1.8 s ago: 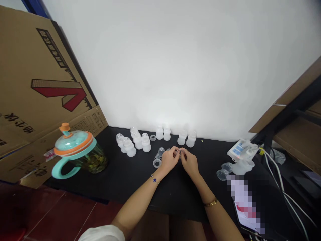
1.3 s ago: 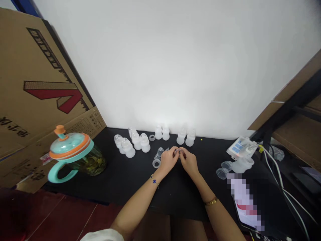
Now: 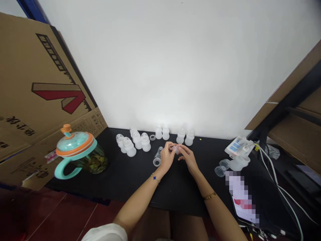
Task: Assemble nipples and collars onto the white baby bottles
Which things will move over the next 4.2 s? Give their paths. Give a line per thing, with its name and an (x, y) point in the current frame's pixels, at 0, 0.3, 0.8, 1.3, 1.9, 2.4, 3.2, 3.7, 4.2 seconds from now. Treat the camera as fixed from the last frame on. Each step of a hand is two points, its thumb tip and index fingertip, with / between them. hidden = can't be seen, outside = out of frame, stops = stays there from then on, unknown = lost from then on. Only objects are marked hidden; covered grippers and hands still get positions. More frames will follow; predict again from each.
left hand: (176, 148)/(174, 146) (177, 148)/(175, 146) (177, 149)/(179, 147) (177, 149)/(178, 148) (177, 147)/(177, 143) (182, 153)/(180, 144) (179, 146)/(182, 147) (183, 148)/(184, 147) (179, 145)/(184, 153)

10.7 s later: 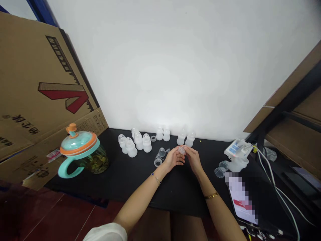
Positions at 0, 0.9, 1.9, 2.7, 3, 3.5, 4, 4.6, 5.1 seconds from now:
clear nipple with collar: (182, 151) (182, 150) (181, 148) (182, 149) (184, 152) (186, 154) (184, 155) (181, 151) (191, 147)
white baby bottle: (238, 165) (238, 165) (241, 152) (247, 148) (227, 147) (192, 146) (186, 148) (181, 147) (181, 148)
left hand: (177, 146)/(185, 154) (178, 146)/(184, 150) (177, 147)/(182, 149) (182, 151)/(183, 148) (185, 157)/(184, 147) (186, 158)/(189, 152) (185, 155)/(187, 151) (184, 151)/(184, 147) (181, 149)/(181, 141)
right hand: (185, 147)/(181, 146) (185, 147)/(181, 145) (235, 154)/(245, 147) (235, 154)/(242, 144) (221, 145)/(225, 138) (189, 146)/(194, 138) (191, 143)/(188, 141) (184, 148)/(183, 145) (194, 144)/(193, 144)

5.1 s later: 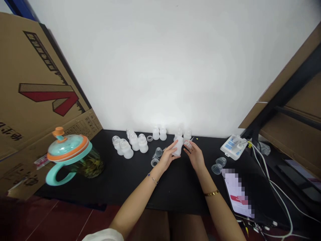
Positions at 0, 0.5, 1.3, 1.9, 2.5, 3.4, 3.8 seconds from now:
white baby bottle: (178, 147) (176, 146) (177, 150) (180, 152) stops
left hand: (177, 148)/(177, 140) (175, 147)/(176, 140) (177, 147)/(180, 147) (179, 149)/(183, 150) stops

